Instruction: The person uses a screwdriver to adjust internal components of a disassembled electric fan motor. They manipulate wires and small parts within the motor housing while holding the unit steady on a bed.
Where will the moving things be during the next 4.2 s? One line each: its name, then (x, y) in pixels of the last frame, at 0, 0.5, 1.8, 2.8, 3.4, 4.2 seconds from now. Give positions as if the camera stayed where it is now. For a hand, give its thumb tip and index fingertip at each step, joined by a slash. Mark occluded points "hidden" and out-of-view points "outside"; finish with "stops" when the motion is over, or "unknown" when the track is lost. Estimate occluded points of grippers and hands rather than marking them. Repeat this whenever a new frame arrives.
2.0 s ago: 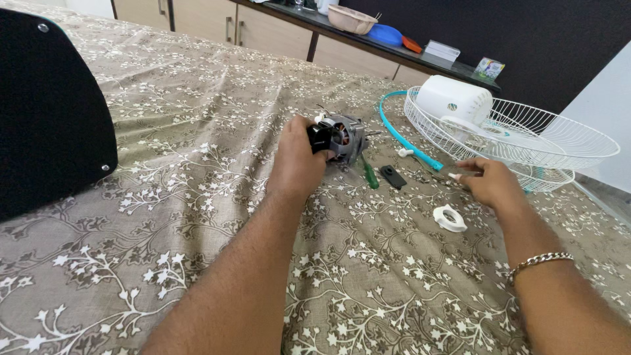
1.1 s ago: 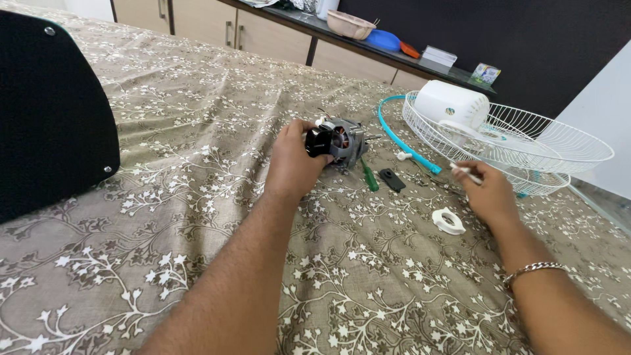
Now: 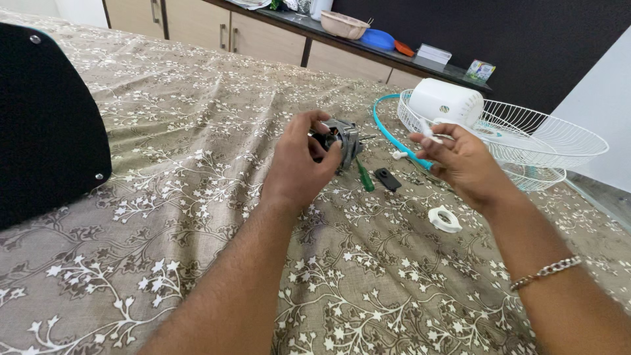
white plastic gear shaft: (428, 133) (359, 151) (351, 158) (350, 154) (337, 154) (320, 142)
left hand: (337, 150)/(327, 120) (341, 147)/(343, 140) (348, 165)/(336, 132) (302, 135)/(304, 127) (298, 143)/(304, 128) (300, 143)/(306, 127)
right hand: (433, 143)/(431, 138) (370, 159)/(362, 140) (358, 161)/(351, 157) (349, 170)/(350, 150) (347, 164)/(344, 156) (335, 154)/(323, 141)

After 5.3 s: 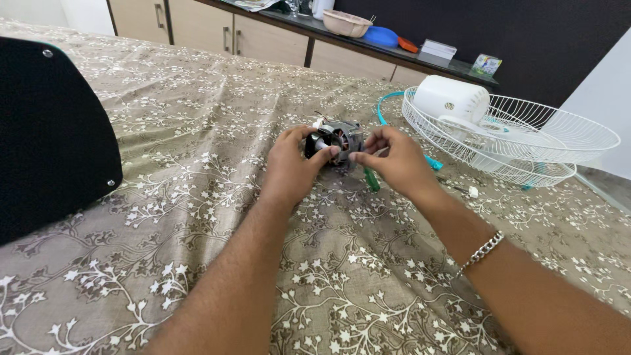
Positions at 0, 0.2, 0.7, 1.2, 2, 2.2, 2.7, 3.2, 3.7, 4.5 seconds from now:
electric fan motor: (337, 142) (336, 146) (337, 145) (339, 144) (333, 146) (333, 145) (332, 146) (336, 144) (335, 143) (349, 152)
white plastic gear shaft: (321, 146) (317, 145) (319, 146) (321, 147) (316, 143) (314, 142) (311, 139) (324, 149) (323, 147) (336, 151)
black plastic gearbox cover: hidden (392, 181) (390, 159) (342, 150) (325, 149) (326, 150) (319, 146) (321, 148) (318, 141) (329, 146)
left hand: (335, 152)/(311, 133) (329, 149)/(309, 133) (335, 162)/(314, 130) (334, 154)/(334, 140) (328, 148)/(320, 144) (331, 144)/(321, 139) (317, 152)/(319, 134) (317, 164)/(319, 135) (322, 158)/(307, 135) (340, 157)/(323, 138)
right hand: (355, 160)/(370, 151) (384, 171)/(398, 157) (392, 162)/(394, 155) (347, 161)/(343, 150) (323, 183)/(332, 139) (324, 182)/(335, 140) (330, 172)/(334, 140) (325, 178)/(329, 162) (419, 146)/(424, 150) (422, 167)/(424, 163)

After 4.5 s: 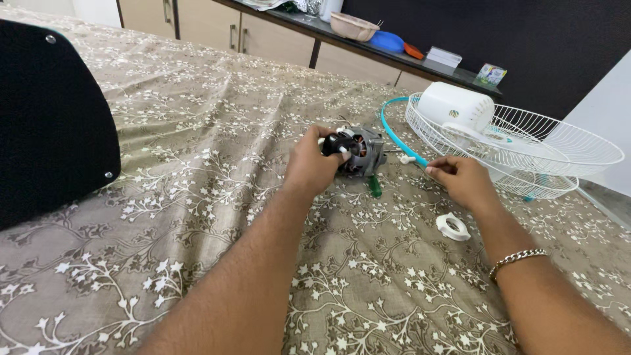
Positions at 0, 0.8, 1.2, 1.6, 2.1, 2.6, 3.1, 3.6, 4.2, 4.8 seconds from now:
green-handled screwdriver: (375, 185) (390, 174) (403, 178) stops
right hand: (429, 171)/(431, 168) (390, 187)/(395, 180) (432, 170)/(436, 170) (418, 177)/(420, 175) (430, 169)/(429, 165) (425, 171)/(433, 174) (416, 178)/(418, 174) (414, 179)/(419, 174) (413, 175)/(420, 174) (414, 177)/(414, 174)

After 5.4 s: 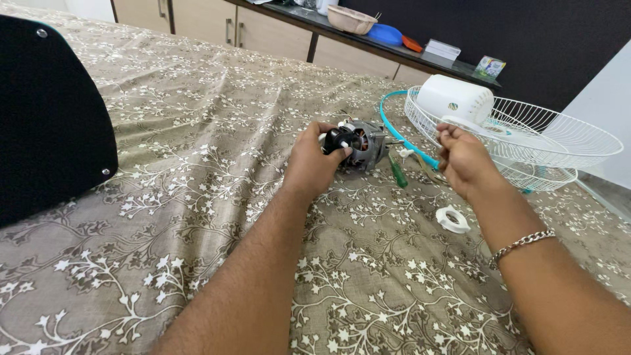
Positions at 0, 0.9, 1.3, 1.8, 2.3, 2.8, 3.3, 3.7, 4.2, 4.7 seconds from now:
left hand: (348, 153)/(330, 132) (346, 154)/(329, 135) (346, 156)/(328, 134) (345, 155)/(328, 135) (346, 155)/(328, 134) (345, 154)/(328, 134) (338, 156)/(329, 133) (340, 155)/(329, 133) (340, 152)/(334, 133) (344, 138)/(336, 131)
right hand: (443, 131)/(435, 129) (397, 163)/(400, 166) (393, 176)/(392, 175) (399, 175)/(399, 174) (404, 175)/(396, 165) (403, 181)/(397, 176) (392, 188)/(390, 181) (400, 186)/(391, 184) (378, 175)/(384, 179) (344, 184)/(344, 183)

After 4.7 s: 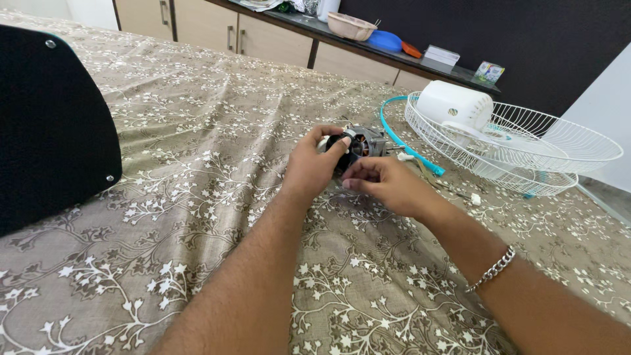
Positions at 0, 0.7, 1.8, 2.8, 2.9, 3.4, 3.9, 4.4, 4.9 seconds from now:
electric fan motor: (358, 147) (359, 144) (361, 146) (357, 150) (356, 151) (345, 143) stops
green-handled screwdriver: (402, 179) (402, 179) (402, 179) (402, 179) (402, 179) (407, 143) (368, 164) (374, 179) (372, 181)
left hand: (347, 141)/(339, 134) (347, 144)/(338, 140) (352, 147)/(339, 142) (344, 141)/(334, 140) (343, 141)/(332, 140) (334, 135)/(324, 136) stops
right hand: (347, 187)/(346, 185) (349, 176)/(342, 170) (346, 173)/(345, 171) (388, 155)/(407, 159) (394, 161)/(414, 166) (422, 144)/(411, 148) (364, 172)/(363, 165) (357, 178)/(366, 172) (356, 180)/(366, 174)

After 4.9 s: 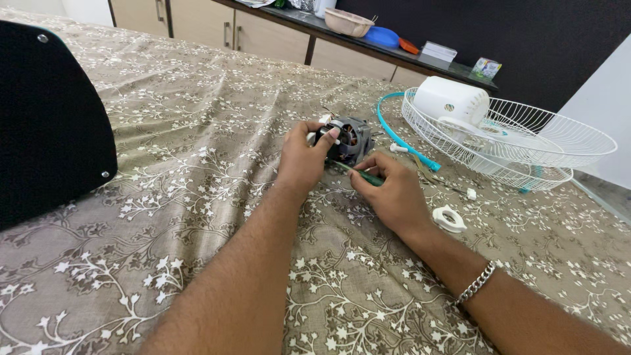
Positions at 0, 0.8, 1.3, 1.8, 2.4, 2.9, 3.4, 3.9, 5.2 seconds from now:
left hand: (334, 133)/(320, 130) (337, 134)/(322, 132) (339, 136)/(325, 135) (347, 139)/(330, 131) (337, 138)/(326, 133) (338, 137)/(326, 132) (343, 140)/(329, 135) (340, 138)/(329, 127) (344, 141)/(333, 130)

